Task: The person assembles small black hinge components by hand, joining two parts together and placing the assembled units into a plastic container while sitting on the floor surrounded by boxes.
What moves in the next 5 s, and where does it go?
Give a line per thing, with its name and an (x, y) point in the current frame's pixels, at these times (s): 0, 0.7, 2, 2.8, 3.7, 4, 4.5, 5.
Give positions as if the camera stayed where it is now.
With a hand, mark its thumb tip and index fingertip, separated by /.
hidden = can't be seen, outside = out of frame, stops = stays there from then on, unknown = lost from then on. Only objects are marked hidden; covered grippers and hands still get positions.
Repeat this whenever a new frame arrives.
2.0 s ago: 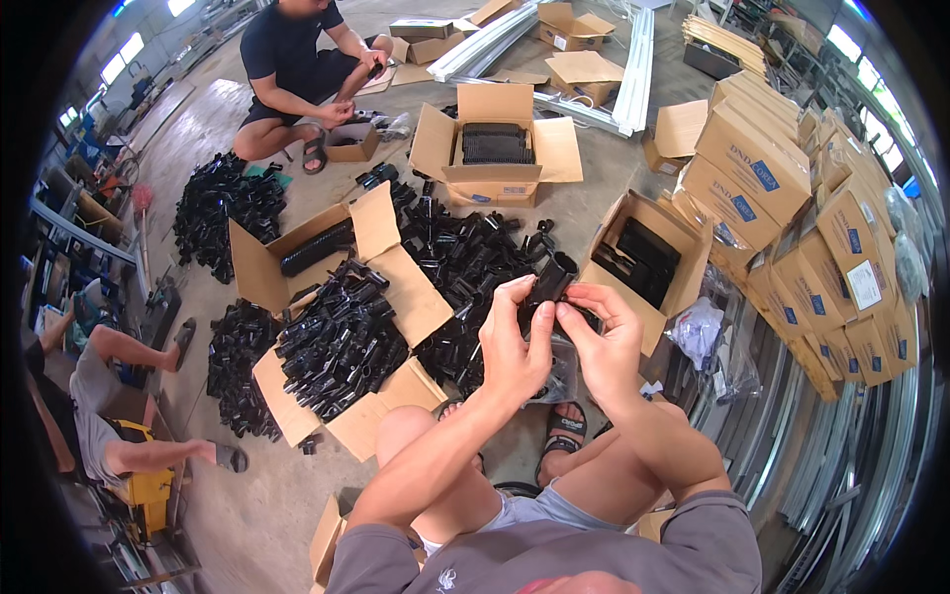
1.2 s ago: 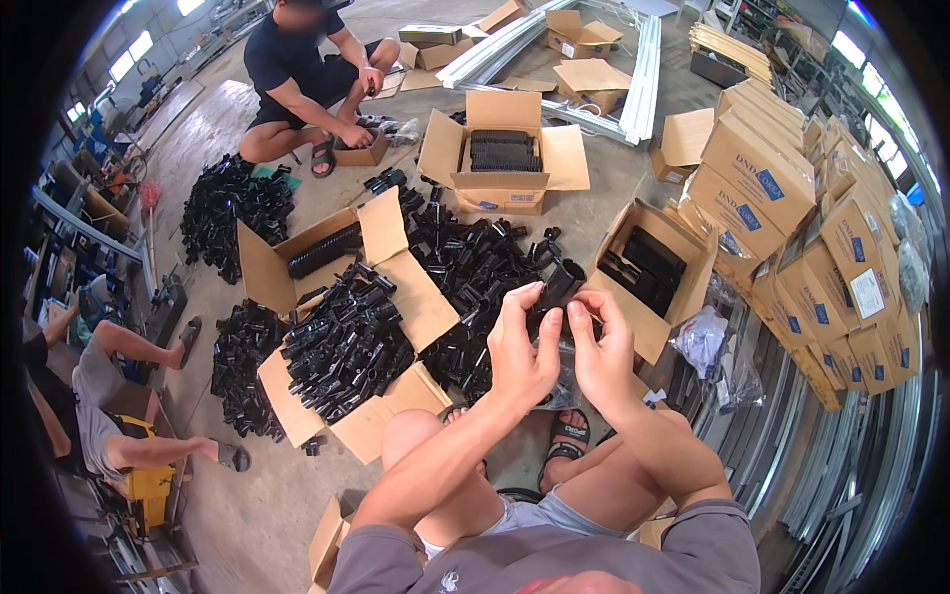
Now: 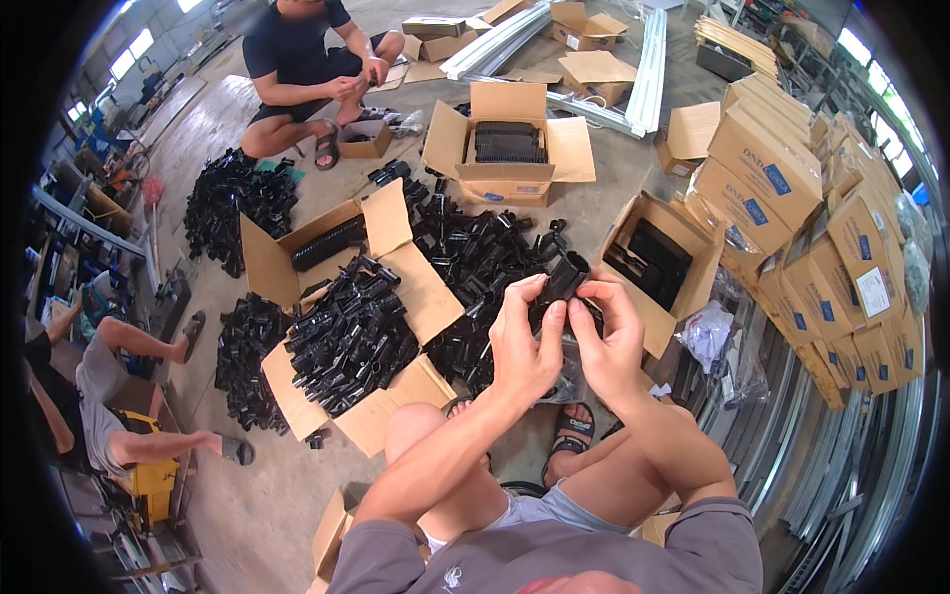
black metal hinge joint: (561, 285) (550, 274) (578, 295) (568, 302) (545, 298) (534, 294) (539, 303) (537, 319)
left hand: (558, 304)/(541, 286) (542, 281)/(537, 273) (579, 329)/(590, 317) (573, 353)/(576, 333) (516, 325)/(514, 300) (506, 324)/(503, 300) (513, 333)/(515, 305) (522, 339)/(526, 324)
right hand: (581, 300)/(581, 293) (566, 291)/(560, 294) (622, 267)/(595, 285) (615, 282)/(589, 295) (571, 330)/(574, 328) (581, 324)/(582, 320) (582, 295)/(580, 277) (549, 326)/(539, 316)

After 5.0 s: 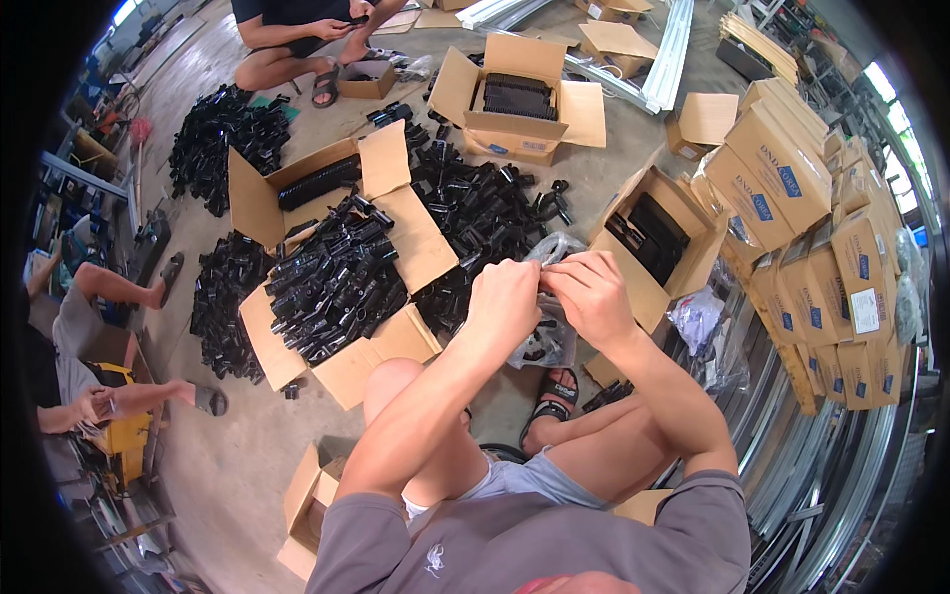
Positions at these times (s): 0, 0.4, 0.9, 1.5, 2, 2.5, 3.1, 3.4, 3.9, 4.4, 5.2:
black metal hinge joint: (543, 278) (546, 272) (529, 200) (519, 207) (536, 204) (548, 207) (558, 216) (548, 212) stops
left hand: (524, 298)/(530, 282) (526, 294)/(530, 272) (537, 232)/(550, 229) (525, 238)/(552, 231) (544, 242)/(566, 234) (567, 254)/(567, 235) (571, 259)/(552, 235) (568, 253)/(545, 236) (566, 251)/(542, 232) (565, 252)/(543, 234) (572, 252)/(566, 238)
right hand: (557, 287)/(549, 276) (564, 276)/(564, 268) (552, 308)/(551, 305) (527, 351)/(530, 342) (526, 340)/(527, 334) (580, 254)/(588, 246) (563, 249)/(572, 233) (565, 253)/(571, 240) (567, 248)/(569, 237) (568, 251)/(569, 238) (582, 256)/(580, 242)

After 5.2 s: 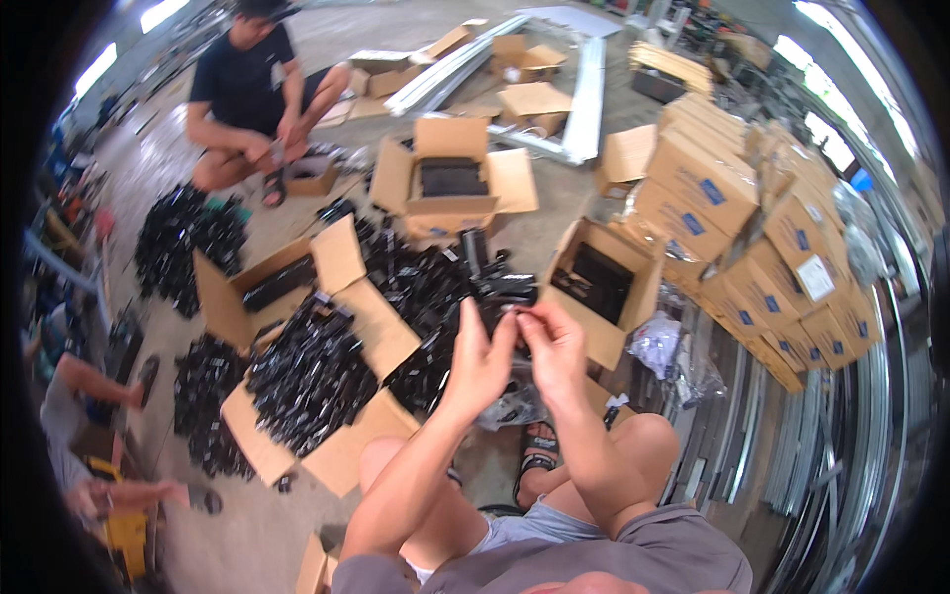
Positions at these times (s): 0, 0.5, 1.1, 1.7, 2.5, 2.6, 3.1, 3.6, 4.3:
black metal hinge joint: (487, 282) (467, 309) (509, 291) (523, 286) (524, 284) (524, 283) (526, 284) (542, 281) (539, 278)
left hand: (512, 315)/(505, 304) (496, 311)/(509, 322) (533, 328)/(516, 309) stops
right hand: (523, 316)/(519, 304) (541, 308)/(528, 297) (526, 321)/(524, 310) (526, 317)/(529, 312) (520, 315)/(524, 306) (522, 314)/(527, 304) (521, 316)/(523, 307) (521, 324)/(530, 311) (527, 314)/(531, 298)

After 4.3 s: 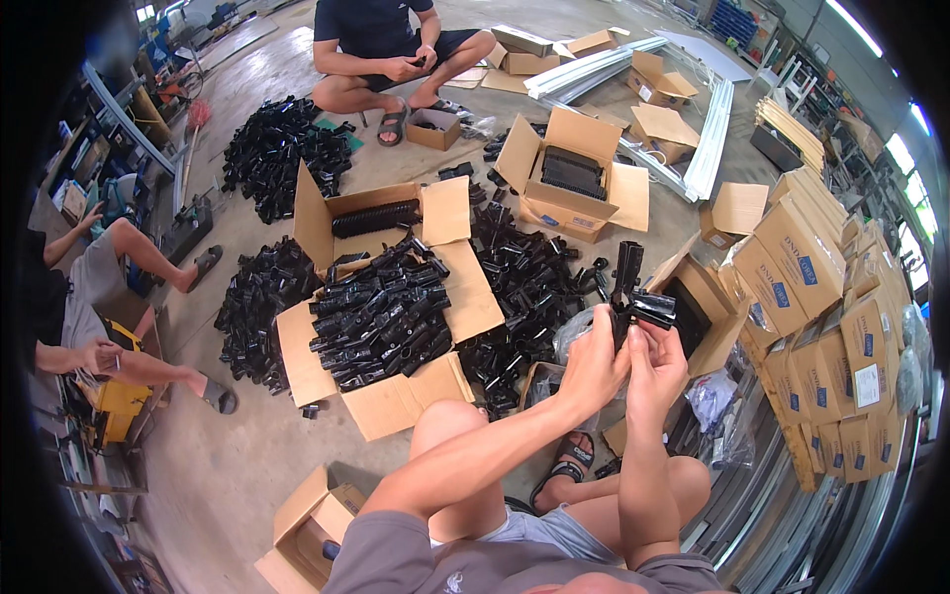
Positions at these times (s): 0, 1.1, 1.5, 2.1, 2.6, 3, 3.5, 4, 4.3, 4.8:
black metal hinge joint: (632, 298) (584, 326) (591, 280) stops
black metal clamp half: hidden hidden hidden hidden hidden hidden (641, 473) (640, 454) (666, 420) (652, 339)
black metal clamp half: hidden hidden hidden hidden hidden hidden hidden hidden (660, 423) (626, 342)
left hand: (632, 336)/(608, 319) (596, 332)/(602, 351) (622, 317)/(610, 322) (585, 415)/(573, 408) (589, 451)/(602, 417) (577, 445)/(590, 418) (570, 425)/(580, 398) (571, 432)/(575, 403) (601, 409)/(609, 379) (637, 373)/(639, 369)
right hand: (637, 326)/(644, 313) (642, 334)/(644, 326) (654, 348)/(646, 342) (709, 316)/(700, 342) (675, 328)/(676, 329) (578, 439)/(585, 432) (613, 461)/(621, 476) (631, 455)/(636, 463) (670, 420)/(667, 411) (642, 351)/(636, 334)

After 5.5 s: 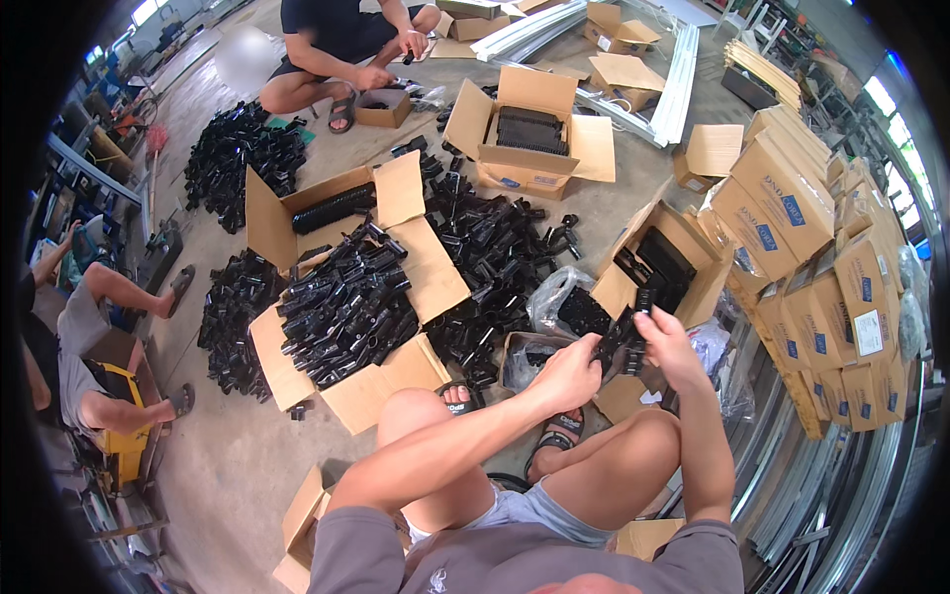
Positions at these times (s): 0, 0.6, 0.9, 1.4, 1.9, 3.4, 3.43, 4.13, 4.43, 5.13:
black metal hinge joint: (560, 241) (560, 241) (560, 241) (560, 241) (560, 241) (561, 239) (561, 240) (577, 255) (583, 288) (608, 289)
left hand: (600, 363)/(598, 350) (594, 403)/(592, 401) (570, 394)/(568, 390) (537, 386)/(535, 382) (524, 377)/(522, 373) (580, 397)/(579, 396) (581, 398)/(580, 397) (544, 229)/(576, 244) (582, 283)/(584, 265) (589, 306)/(594, 284)
right hand: (636, 314)/(624, 316) (621, 380)/(625, 381) (632, 367)/(632, 365) (590, 263)/(589, 259) (586, 265)/(588, 243) (574, 252)/(578, 244) (574, 250)/(578, 242) (610, 253)/(611, 235) (617, 281)/(615, 257) (628, 292)/(633, 265)

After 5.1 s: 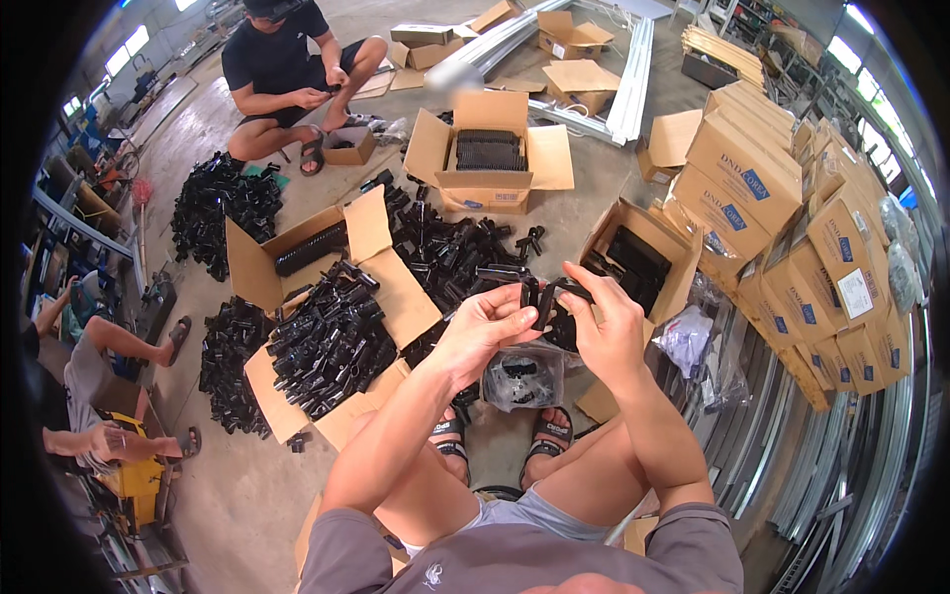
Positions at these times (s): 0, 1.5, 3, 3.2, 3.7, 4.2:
black metal hinge joint: (534, 294) (480, 284) (476, 274) stops
left hand: (533, 312)/(539, 291) (476, 302)/(468, 280) stops
right hand: (569, 294)/(570, 268) (547, 326)/(551, 326) (476, 287)/(467, 277) (480, 287)/(470, 278) (479, 285)/(478, 277) (489, 286)/(478, 276)

